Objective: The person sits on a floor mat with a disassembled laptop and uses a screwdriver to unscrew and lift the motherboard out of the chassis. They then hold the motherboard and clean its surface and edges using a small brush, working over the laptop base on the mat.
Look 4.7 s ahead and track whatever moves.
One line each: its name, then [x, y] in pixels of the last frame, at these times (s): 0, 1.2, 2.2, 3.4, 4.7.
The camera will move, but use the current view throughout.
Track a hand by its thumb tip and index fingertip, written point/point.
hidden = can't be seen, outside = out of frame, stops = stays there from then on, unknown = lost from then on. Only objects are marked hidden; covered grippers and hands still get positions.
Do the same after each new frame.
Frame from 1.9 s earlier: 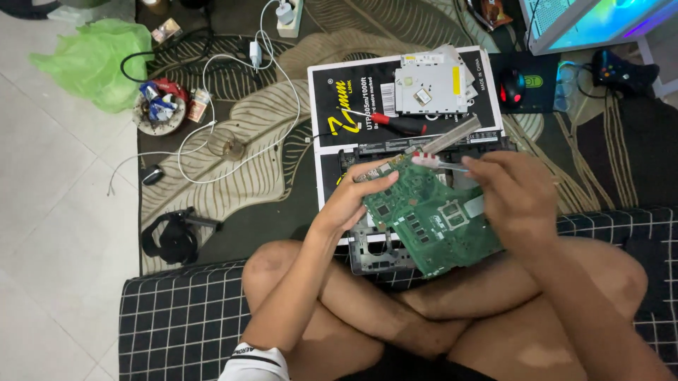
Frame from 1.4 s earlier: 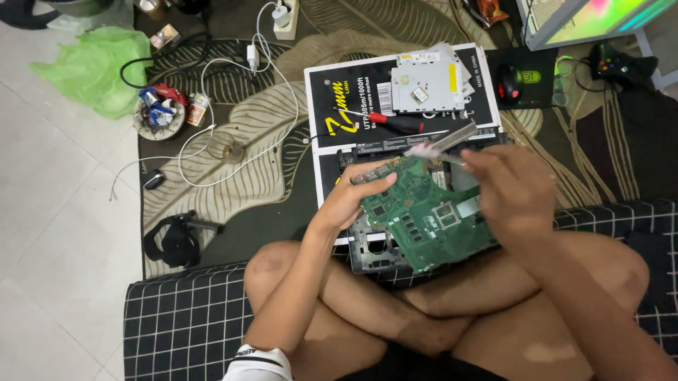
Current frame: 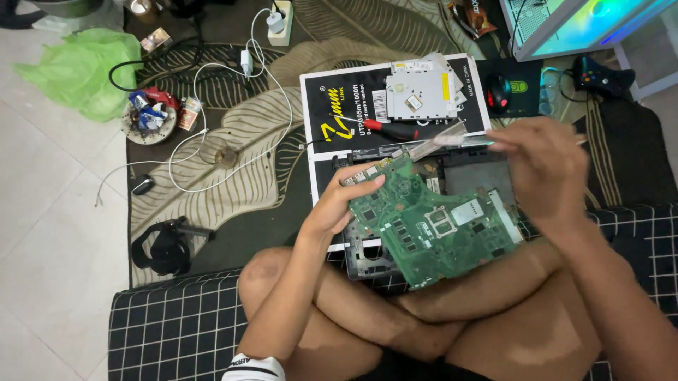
toothbrush with red and white bristles: [487, 140] [493, 142] [480, 146] [453, 161] [581, 205]
right hand: [496, 147]/[487, 136] [507, 144]/[501, 141] [497, 147]/[486, 144] [483, 157]/[469, 153] [579, 249]/[591, 215]

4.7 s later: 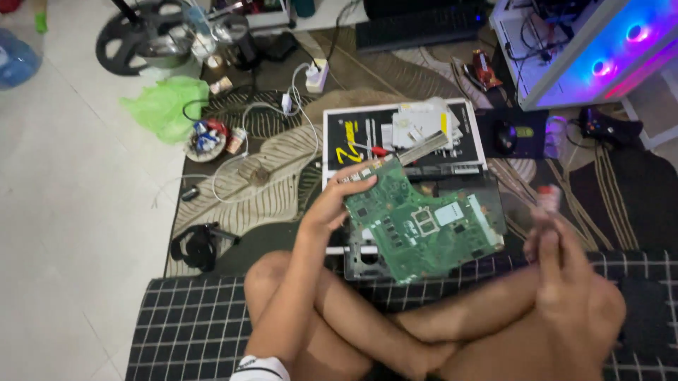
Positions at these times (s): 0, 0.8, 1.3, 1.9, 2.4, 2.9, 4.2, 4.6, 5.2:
green laptop motherboard: [415, 217] [428, 252] [444, 212] [473, 230] [421, 222] [409, 277] [369, 161] stops
toothbrush with red and white bristles: [548, 217] [491, 191] [551, 245] [540, 318] [434, 318] [461, 225] [457, 206] [469, 203] [480, 196]
left hand: [373, 186]/[386, 166] [396, 211]/[413, 179] [385, 184]/[396, 145] [397, 199]/[404, 187] [399, 206]/[409, 201] [408, 255]/[406, 263] [398, 210]/[393, 185] [386, 209]/[385, 183] [387, 210]/[387, 185]
right hand: [550, 257]/[556, 226] [514, 199]/[506, 189] [550, 273]/[505, 241] [500, 283]/[506, 305] [453, 320]/[438, 299] [451, 246]/[450, 240] [459, 206]/[456, 193] [467, 207]/[465, 196] [474, 197]/[472, 186]

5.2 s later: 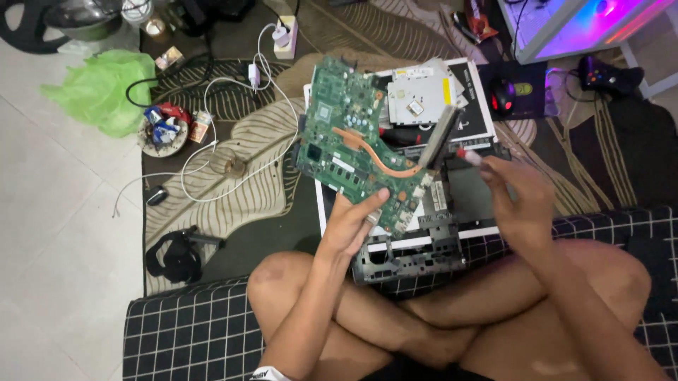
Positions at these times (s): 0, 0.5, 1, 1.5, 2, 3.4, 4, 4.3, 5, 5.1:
green laptop motherboard: [357, 143] [370, 147] [364, 145] [361, 143] [374, 143] [365, 141] [375, 140] [373, 143] [370, 144] [352, 138]
toothbrush with red and white bristles: [493, 171] [500, 161] [496, 163] [490, 170] [470, 182] [455, 201] [442, 200] [440, 198] [438, 204] [443, 206]
left hand: [385, 197]/[382, 165] [393, 204]/[392, 171] [393, 201]/[389, 169] [395, 197]/[392, 181] [398, 195]/[393, 179] [400, 197]/[397, 180] [402, 197]/[395, 175] [400, 199]/[391, 173] [395, 201]/[395, 181] [384, 196]/[382, 177]
right hand: [485, 173]/[482, 160] [493, 165]/[488, 150] [512, 175]/[497, 163] [509, 184]/[492, 165] [500, 187]/[486, 168] [473, 219]/[470, 200] [457, 213]/[462, 213] [453, 208]/[456, 216] [453, 219]/[458, 216] [456, 220]/[458, 216]

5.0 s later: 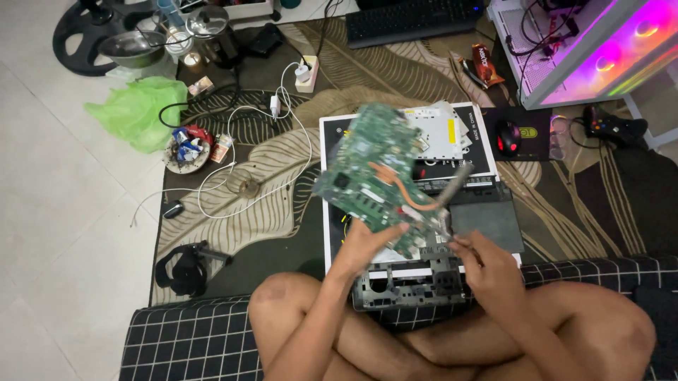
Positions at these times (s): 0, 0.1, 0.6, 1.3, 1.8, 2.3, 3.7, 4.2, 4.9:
green laptop motherboard: [379, 176] [363, 169] [377, 175] [376, 173] [366, 164] [392, 170] [376, 177] [374, 176] [383, 175]
toothbrush with red and white bristles: [443, 235] [448, 237] [446, 235] [440, 238] [453, 230] [464, 225] [459, 229] [454, 230] [452, 240]
left hand: [402, 230]/[402, 211] [391, 224]/[390, 206] [401, 229]/[399, 216] [384, 204]/[394, 200] [378, 201]/[394, 198] [397, 210]/[413, 206] [385, 209]/[394, 204] [381, 206]/[388, 192] [389, 206]/[397, 195]
right hand: [458, 251]/[463, 248] [460, 251]/[462, 247] [457, 251]/[462, 249] [456, 244]/[458, 245] [478, 246]/[468, 237] [483, 241]/[480, 230] [481, 246]/[473, 233] [474, 245]/[469, 233] [477, 253]/[464, 242]

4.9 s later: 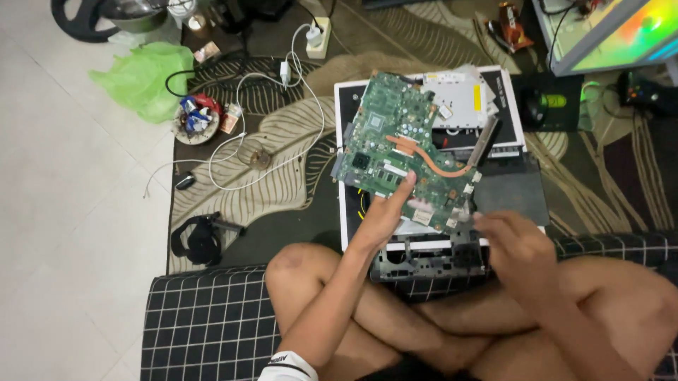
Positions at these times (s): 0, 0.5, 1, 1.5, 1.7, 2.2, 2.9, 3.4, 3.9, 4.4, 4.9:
green laptop motherboard: [400, 148] [392, 146] [391, 143] [397, 147] [391, 145] [395, 149] [386, 146] [393, 147] [398, 151] [402, 153] [395, 151]
toothbrush with red and white bristles: [471, 217] [460, 218] [465, 206] [484, 197] [485, 203] [472, 202] [472, 210] [474, 198] [477, 206] [467, 209] [469, 212]
left hand: [407, 181]/[414, 170] [401, 177]/[409, 166] [398, 176]/[404, 163] [400, 178]/[408, 165] [397, 178]/[401, 161] [400, 180]/[405, 166] [392, 177]/[402, 162] [397, 177]/[406, 163] [397, 178]/[409, 170] [400, 180]/[408, 168] [392, 179]/[402, 165]
right hand: [498, 231]/[485, 219] [498, 234]/[486, 227] [497, 221]/[484, 211] [498, 214]/[496, 205] [502, 219]/[497, 208] [490, 220]/[485, 209] [496, 225]/[485, 213] [490, 216]/[486, 205] [496, 224]/[491, 214] [485, 227]/[483, 217] [497, 227]/[489, 215]

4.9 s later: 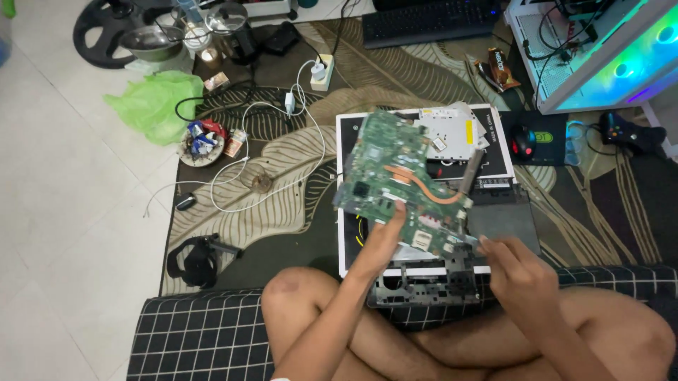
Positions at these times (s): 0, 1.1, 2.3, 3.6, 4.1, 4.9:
green laptop motherboard: [398, 179] [378, 171] [393, 179] [384, 176] [391, 178] [394, 177]
toothbrush with red and white bristles: [468, 239] [465, 239] [473, 234] [461, 237] [469, 229] [456, 229]
left hand: [395, 204]/[405, 192] [382, 200]/[395, 192] [393, 207]/[405, 199] [384, 200]/[396, 195] [390, 205]/[401, 197] [396, 187]/[392, 194]
right hand: [495, 255]/[488, 243] [485, 251]/[480, 238] [498, 253]/[489, 239] [491, 251]/[477, 238] [492, 247]/[485, 240] [481, 234]/[475, 241]

